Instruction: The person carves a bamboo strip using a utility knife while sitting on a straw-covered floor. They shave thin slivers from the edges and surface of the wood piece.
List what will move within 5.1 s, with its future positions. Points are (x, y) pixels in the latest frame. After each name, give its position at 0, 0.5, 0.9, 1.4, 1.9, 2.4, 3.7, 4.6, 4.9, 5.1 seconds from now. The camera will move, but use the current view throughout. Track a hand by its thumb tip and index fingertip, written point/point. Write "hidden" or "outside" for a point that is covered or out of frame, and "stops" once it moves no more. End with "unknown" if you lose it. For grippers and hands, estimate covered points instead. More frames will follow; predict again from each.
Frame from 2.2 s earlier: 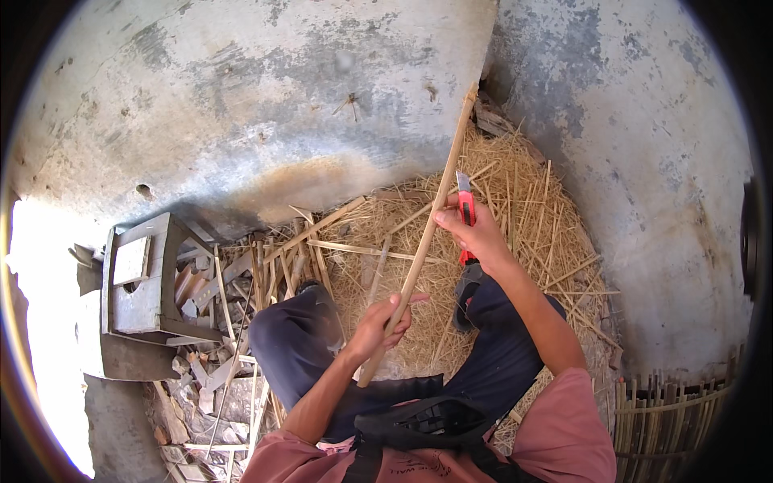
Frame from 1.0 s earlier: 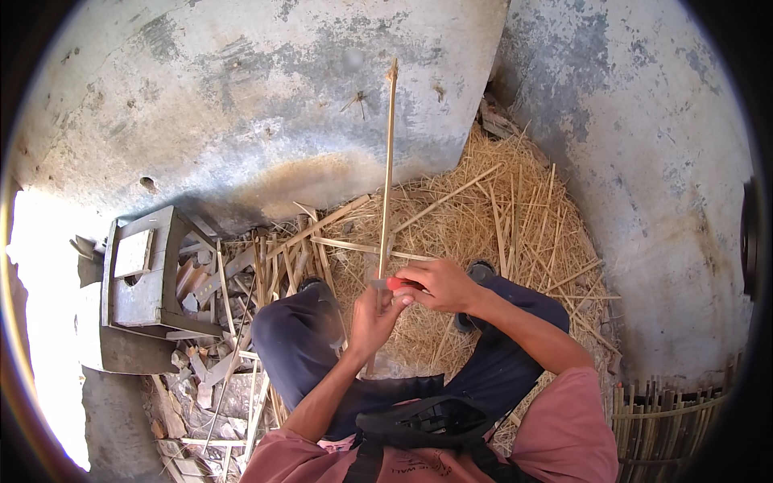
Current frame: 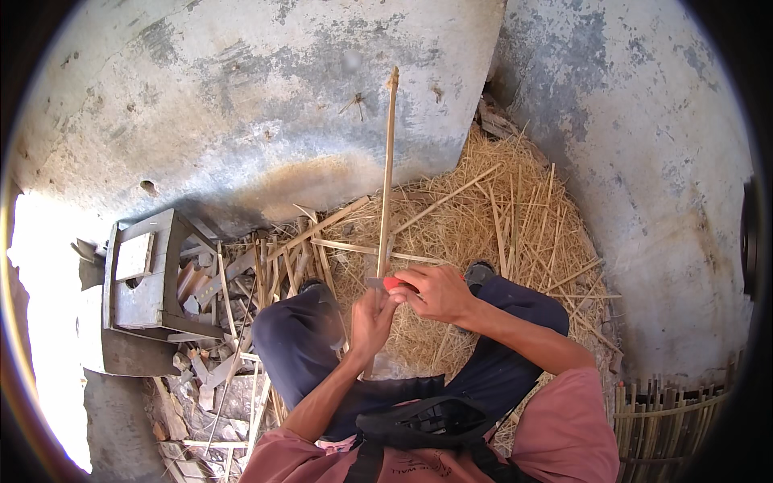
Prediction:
long flat bamboo strip: (385, 217) (388, 216) (410, 223) (413, 220) (446, 231) (454, 236) (463, 235) (437, 240) (443, 239) (449, 224)
red utility knife: (397, 284) (399, 274) (431, 218) (436, 212) (487, 174) (507, 174) (542, 167) (507, 179) (493, 194) (499, 192)
left hand: (401, 292)/(393, 283) (405, 287)/(394, 274) (411, 299)/(401, 293) (398, 293)/(399, 283) (413, 313)/(412, 294) (418, 309)/(417, 293) (419, 307)/(417, 289) (405, 296)/(424, 297) (410, 300)/(428, 297) (417, 307)/(413, 292)
right hand: (399, 294)/(397, 279) (401, 284)/(399, 270) (425, 227)/(428, 221) (433, 219)/(435, 211) (481, 176)/(483, 173) (505, 165)/(495, 174) (523, 157)/(520, 156) (490, 176)/(486, 167) (468, 186)/(464, 186) (471, 183)/(472, 180)

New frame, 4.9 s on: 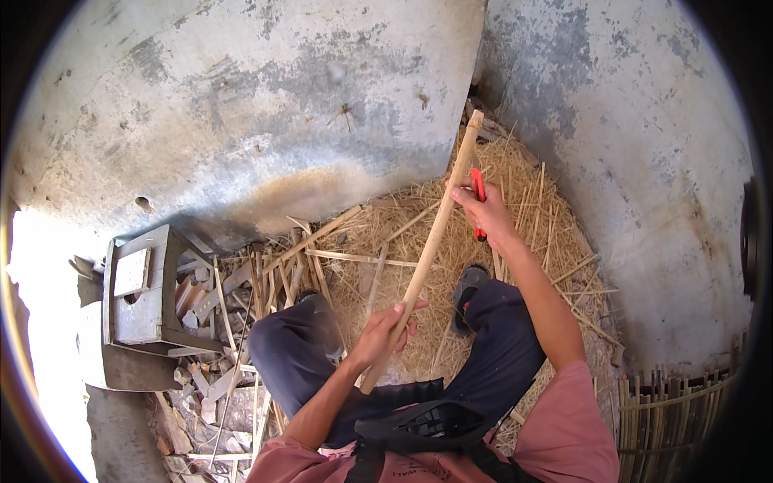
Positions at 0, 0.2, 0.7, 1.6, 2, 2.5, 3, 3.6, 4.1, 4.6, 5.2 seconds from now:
long flat bamboo strip: (432, 244) (438, 229) (429, 223) (384, 225) (384, 224) (382, 226) (386, 223) (389, 223) (395, 228) (402, 230) (419, 228)
red utility knife: (479, 197) (486, 195) (485, 195) (394, 285) (392, 286) (389, 283) (393, 277) (397, 271) (410, 248) (425, 225) (456, 194)
left hand: (402, 305)/(421, 302) (410, 312)/(406, 298) (404, 306)/(400, 290) (396, 302)/(392, 294) (394, 300)/(393, 297) (389, 295)/(387, 294) (391, 292)/(389, 282) (391, 289)/(390, 279) (394, 295)/(393, 284) (390, 293)/(393, 284) (394, 299)/(397, 290)
right hand: (454, 190)/(450, 190) (457, 187)/(458, 184) (458, 192)/(456, 179) (393, 296)/(398, 283) (393, 296)/(396, 284) (391, 292)/(395, 282) (395, 285)/(397, 276) (396, 278)/(401, 269) (407, 255)/(410, 246) (421, 231)/(424, 223) (451, 198)/(455, 191)

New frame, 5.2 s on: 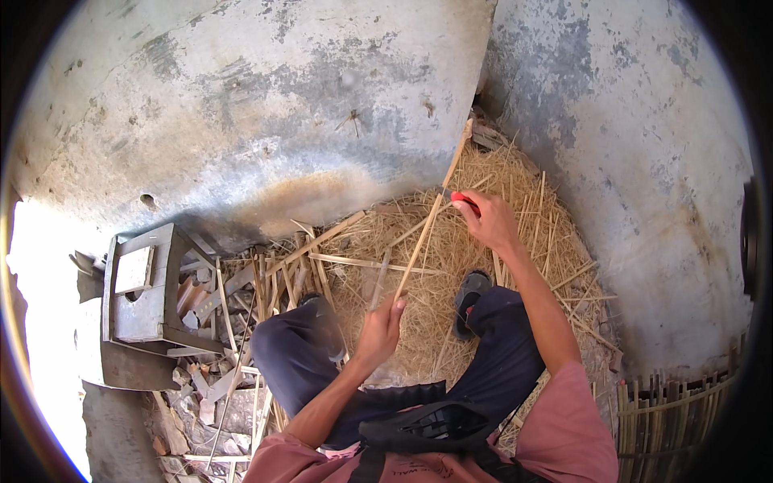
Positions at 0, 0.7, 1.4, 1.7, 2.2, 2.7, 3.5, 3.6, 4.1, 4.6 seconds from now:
long flat bamboo strip: (426, 232) (431, 232) (448, 240) (447, 246) (447, 236) (417, 225) (437, 238) (431, 242) (403, 288) (385, 289)
red utility knife: (463, 199) (471, 191) (504, 175) (503, 175) (511, 189) (493, 217) (508, 187) (497, 191) (440, 229) (437, 246)
left hand: (401, 300)/(404, 292) (403, 302)/(404, 296) (413, 312)/(413, 310) (412, 314)/(413, 310) (403, 309)/(404, 305) (394, 301)/(389, 292) (387, 315)/(382, 302) (383, 317)/(377, 300) (393, 319)/(379, 276) (377, 314)/(377, 279)
right hand: (458, 203)/(461, 197) (466, 194)/(469, 190) (499, 174)/(501, 168) (497, 177)/(499, 173) (513, 169)/(498, 178) (486, 214)/(485, 214) (492, 190)/(496, 176) (490, 196)/(492, 180) (443, 237)/(437, 216) (447, 251)/(428, 234)

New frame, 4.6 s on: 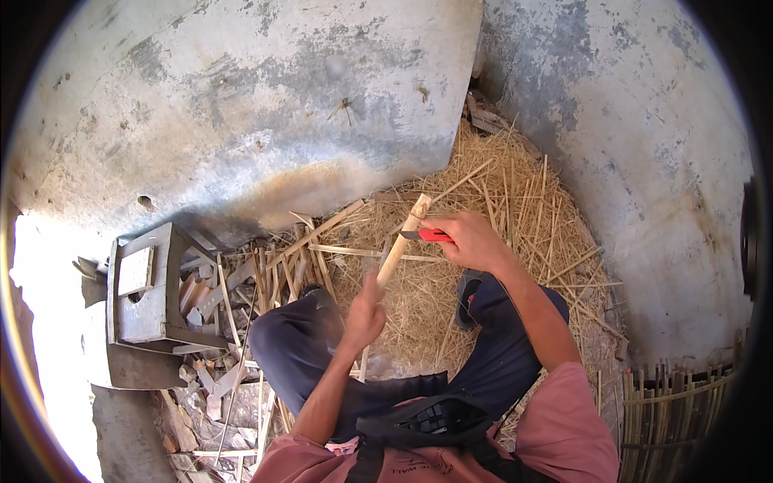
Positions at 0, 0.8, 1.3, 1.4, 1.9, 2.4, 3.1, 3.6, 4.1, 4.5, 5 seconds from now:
long flat bamboo strip: (382, 280) (369, 280) (381, 279) (382, 279) (391, 281) (386, 281) (390, 290) (384, 315) (384, 316) (385, 309) (391, 292)
left hand: (375, 306)/(374, 270) (386, 290)/(373, 284) (390, 284)/(381, 277) (392, 282)/(383, 273) (402, 285)/(388, 268) (365, 281)/(385, 265) (369, 278)/(400, 288) (372, 271)/(386, 277) (376, 265)/(382, 276) (405, 285)/(379, 266) (409, 287)/(394, 280)
right hand: (443, 240)/(423, 223) (408, 245)/(403, 232) (409, 236)/(396, 218) (410, 236)/(395, 216) (401, 246)/(403, 230) (391, 273)/(397, 259) (407, 249)/(402, 247) (403, 268)/(398, 265) (399, 264)/(397, 261) (401, 251)/(399, 249) (403, 250)/(402, 247)

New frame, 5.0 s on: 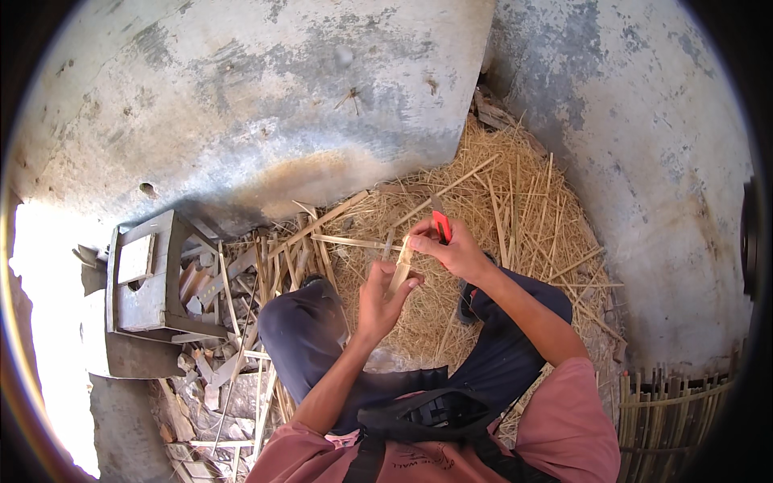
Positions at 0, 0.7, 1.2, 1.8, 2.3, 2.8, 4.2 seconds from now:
long flat bamboo strip: (396, 284) (394, 296) (392, 302) (401, 295) (396, 266) (409, 289) (379, 262)
red utility knife: (442, 225) (444, 224) (448, 223) (435, 232) (439, 234) (441, 232) (425, 233)
left hand: (414, 280)/(399, 273) (405, 275)/(400, 261) (398, 274)/(394, 264) (396, 273)/(395, 266) (384, 268)/(391, 266) (408, 276)/(403, 268) (387, 260)/(385, 266)
right hand: (410, 242)/(409, 239) (414, 241)/(410, 238) (418, 235)/(416, 233) (411, 241)/(429, 235) (414, 246)/(424, 236) (413, 247)/(413, 240) (421, 245)/(420, 231)

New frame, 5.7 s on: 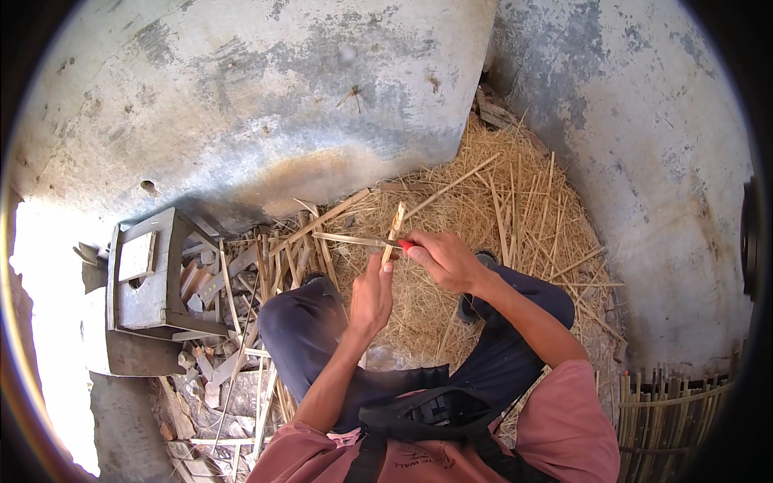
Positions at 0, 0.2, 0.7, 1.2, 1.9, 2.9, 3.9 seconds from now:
left hand: (387, 263)/(390, 253) (385, 262)/(392, 260) (379, 261)/(389, 270) (383, 261)/(387, 259) (382, 256)/(386, 254) (387, 261)/(387, 268) (390, 263)/(387, 265)

